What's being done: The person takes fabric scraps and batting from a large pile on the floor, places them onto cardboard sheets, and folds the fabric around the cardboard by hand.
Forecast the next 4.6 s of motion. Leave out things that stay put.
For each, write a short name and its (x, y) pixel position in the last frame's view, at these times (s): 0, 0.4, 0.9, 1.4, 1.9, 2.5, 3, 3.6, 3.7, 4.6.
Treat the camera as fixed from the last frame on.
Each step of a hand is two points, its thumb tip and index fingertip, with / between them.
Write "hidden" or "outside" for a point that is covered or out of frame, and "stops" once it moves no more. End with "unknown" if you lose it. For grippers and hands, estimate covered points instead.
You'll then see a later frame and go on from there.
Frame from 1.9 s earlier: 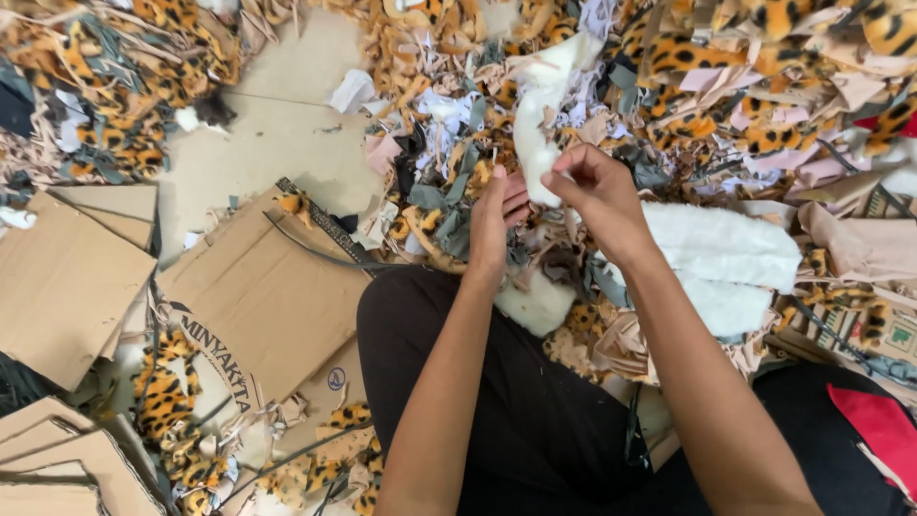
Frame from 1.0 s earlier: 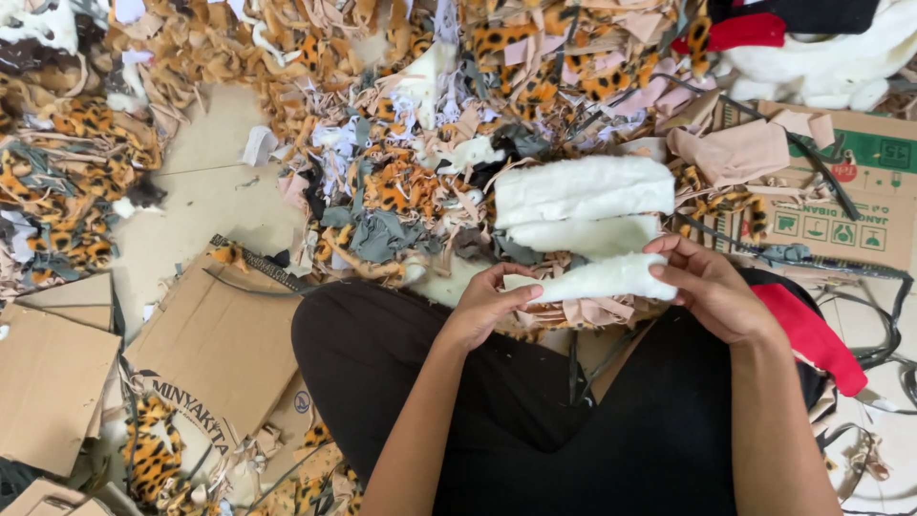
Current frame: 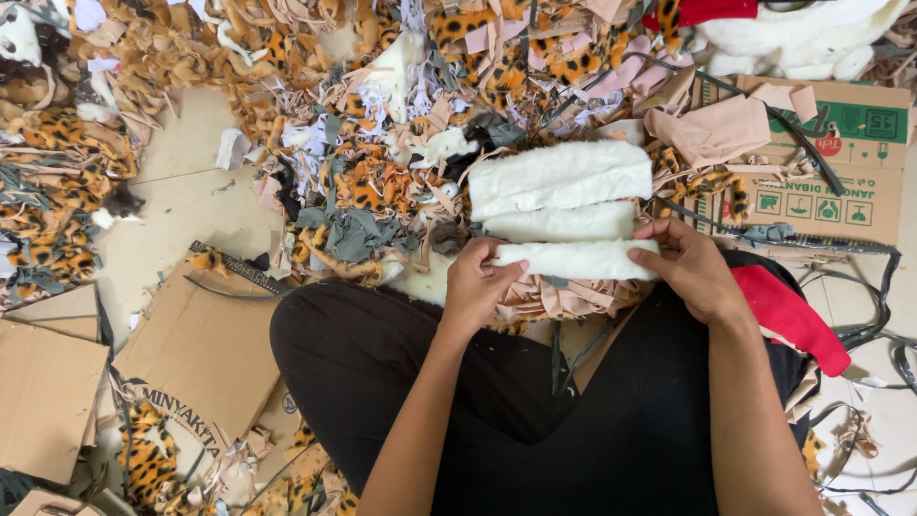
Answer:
wide white batting piece: (393, 72) (393, 72) (393, 72) (393, 72) (393, 72) (378, 84) (450, 151) (562, 256) (577, 268) (573, 271)
left hand: (524, 264)/(509, 252) (515, 266)/(500, 249) (504, 261)/(495, 248) (543, 242)/(536, 199) (417, 185)/(396, 148) (324, 166)/(329, 149) (400, 197)/(397, 170) (498, 254)/(477, 275) (523, 263)/(497, 269) (518, 270)/(499, 239)
right hand: (632, 254)/(640, 235) (623, 251)/(637, 234) (628, 242)/(643, 229) (588, 243)/(596, 193) (451, 174)/(441, 157) (378, 73)/(378, 79) (458, 163)/(420, 103) (607, 258)/(612, 244) (626, 279)/(659, 283) (638, 279)/(654, 269)

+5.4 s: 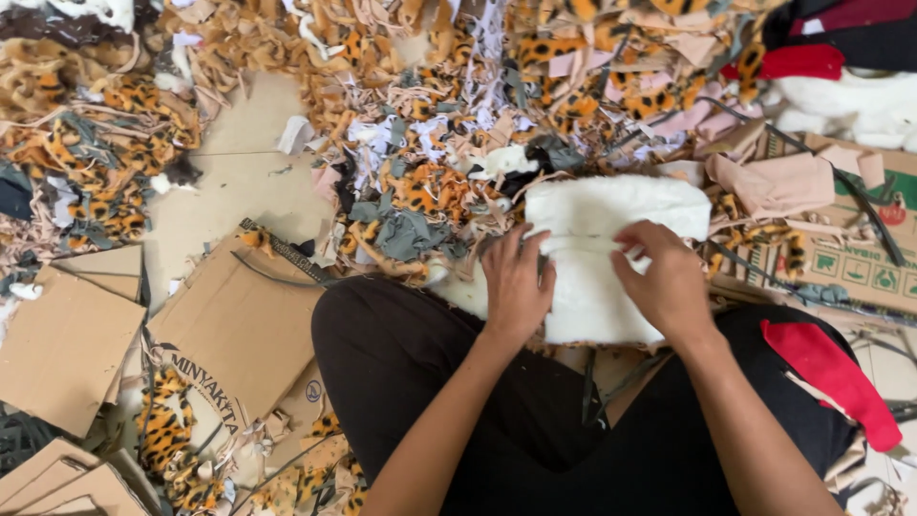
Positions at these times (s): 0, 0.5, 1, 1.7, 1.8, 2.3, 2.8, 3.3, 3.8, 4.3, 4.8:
wide white batting piece: (595, 297) (611, 312) stops
small white batting strip: (504, 162) (486, 158) (573, 239) (692, 261) (693, 259) (693, 243) stops
green-printed Rio cardboard sheet: (860, 236) (860, 236) (860, 236) (860, 236) (860, 236) (860, 236) (860, 236) (860, 236) (860, 236) (867, 236) outside
left hand: (549, 264)/(548, 236) (462, 217)/(464, 200) (556, 213)/(548, 194) (687, 221)/(696, 217) (688, 223)/(697, 207) (632, 251)/(624, 209) (625, 257)/(621, 214) (630, 262)/(627, 218) (639, 254)/(634, 215) outside (896, 270)/(876, 223)
right hand: (614, 257)/(616, 239) (503, 167)/(505, 159) (582, 292)/(577, 281) (698, 312)/(712, 302) (700, 314)/(714, 302) (645, 250)/(659, 212) (629, 254)/(649, 217) (630, 259)/(653, 219) (656, 255)/(678, 212) (911, 286)/outside outside

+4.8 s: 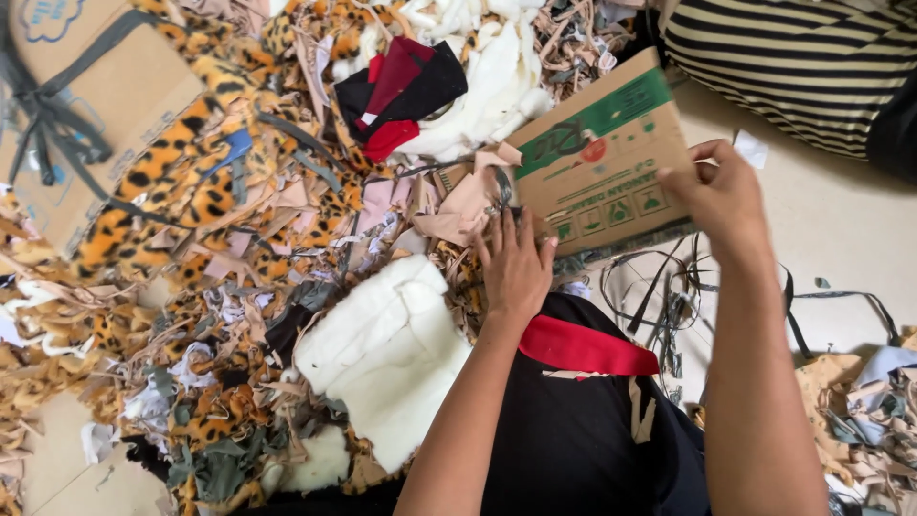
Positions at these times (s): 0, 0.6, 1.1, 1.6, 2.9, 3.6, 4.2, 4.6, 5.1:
green-printed Rio cardboard sheet: (595, 165) (578, 120) (332, 328) (385, 366) stops
left hand: (554, 237)/(525, 206) (421, 264)/(393, 215) (264, 423)/(273, 398) (334, 446)/(311, 427) (365, 375)/(331, 349) (368, 374)/(333, 351) (373, 373)/(338, 349) (368, 376)/(340, 350) (359, 394)/(335, 364)
right hand: (663, 174)/(685, 169) (646, 212)/(691, 210) (374, 325)/(373, 287) (424, 343)/(433, 302) (371, 366)/(365, 325) (368, 368)/(366, 323) (372, 372)/(367, 328) stops

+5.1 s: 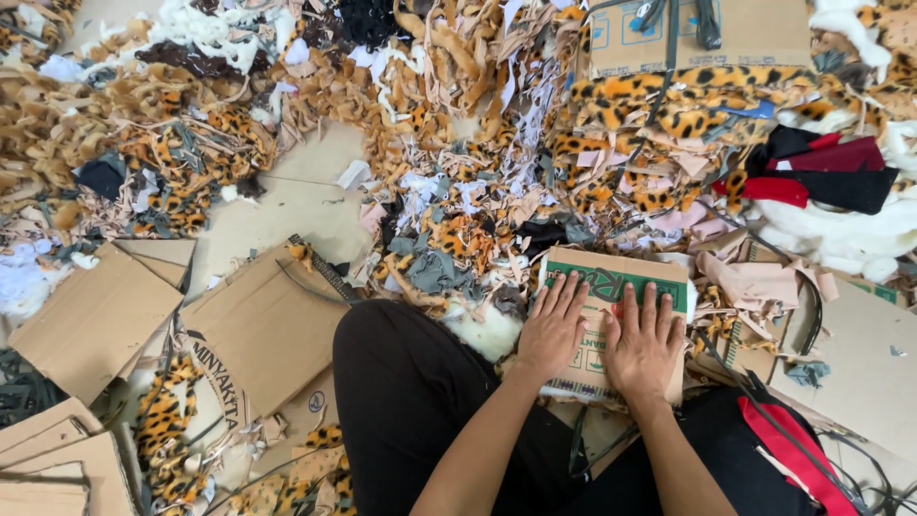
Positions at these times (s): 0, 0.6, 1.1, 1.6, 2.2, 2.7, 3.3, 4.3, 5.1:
long white batting strip: (484, 328) (484, 328) (484, 328) (484, 328) (484, 328) (484, 328) (479, 291) (496, 234) (521, 226)
left hand: (586, 319)/(588, 285) (486, 282)/(477, 253) (443, 269)/(437, 254) (481, 293)/(466, 261) (471, 272)/(459, 253) (441, 269)/(433, 243) (441, 262)/(433, 235) (428, 267)/(415, 249) (439, 253)/(417, 239)
right hand: (609, 316)/(628, 287) (608, 316)/(627, 287) (609, 316)/(627, 288) (610, 316)/(628, 286) (610, 315)/(627, 286) (611, 312)/(629, 283) (486, 269)/(488, 262) (483, 255)/(512, 212) (454, 299)/(475, 260)

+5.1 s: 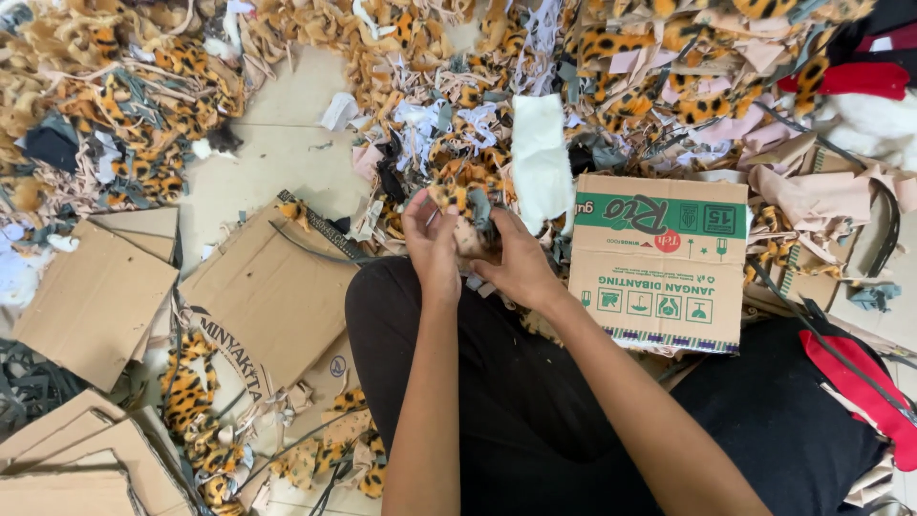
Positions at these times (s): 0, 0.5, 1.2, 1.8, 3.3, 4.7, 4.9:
leopard fabric piece with pale backing: (464, 201) (482, 228) (479, 231) (624, 246) (618, 220) (606, 221) (606, 221)
left hand: (451, 206)/(423, 191) (461, 190)/(476, 196) (456, 212)/(461, 200) (613, 222)/(585, 207) (602, 240)/(596, 219) (550, 221)/(540, 218) outside
right hand: (473, 259)/(493, 210) (501, 234)/(498, 180) (500, 266)/(497, 242) (641, 237)/(648, 220) (625, 255)/(640, 228) outside outside

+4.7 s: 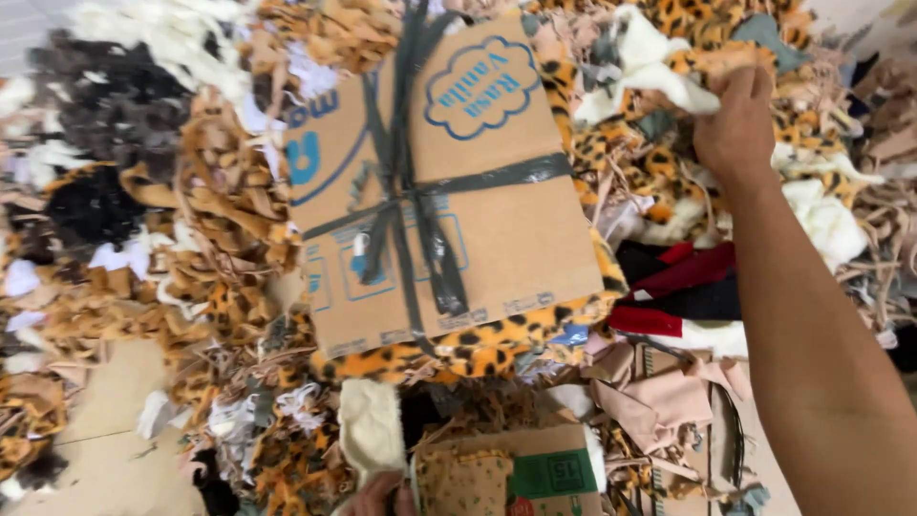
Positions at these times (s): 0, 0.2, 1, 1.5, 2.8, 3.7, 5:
orange leopard fabric scrap: (721, 64) (746, 61) (729, 128) (511, 438) outside outside outside
left hand: (404, 478)/(394, 474) (648, 380)/(653, 364) (656, 170)/(659, 152) (435, 487)/(448, 457) outside outside outside
right hand: (708, 111)/(724, 95) (710, 103)/(760, 51) (756, 115)/(750, 126) (569, 454)/(543, 391) outside outside outside

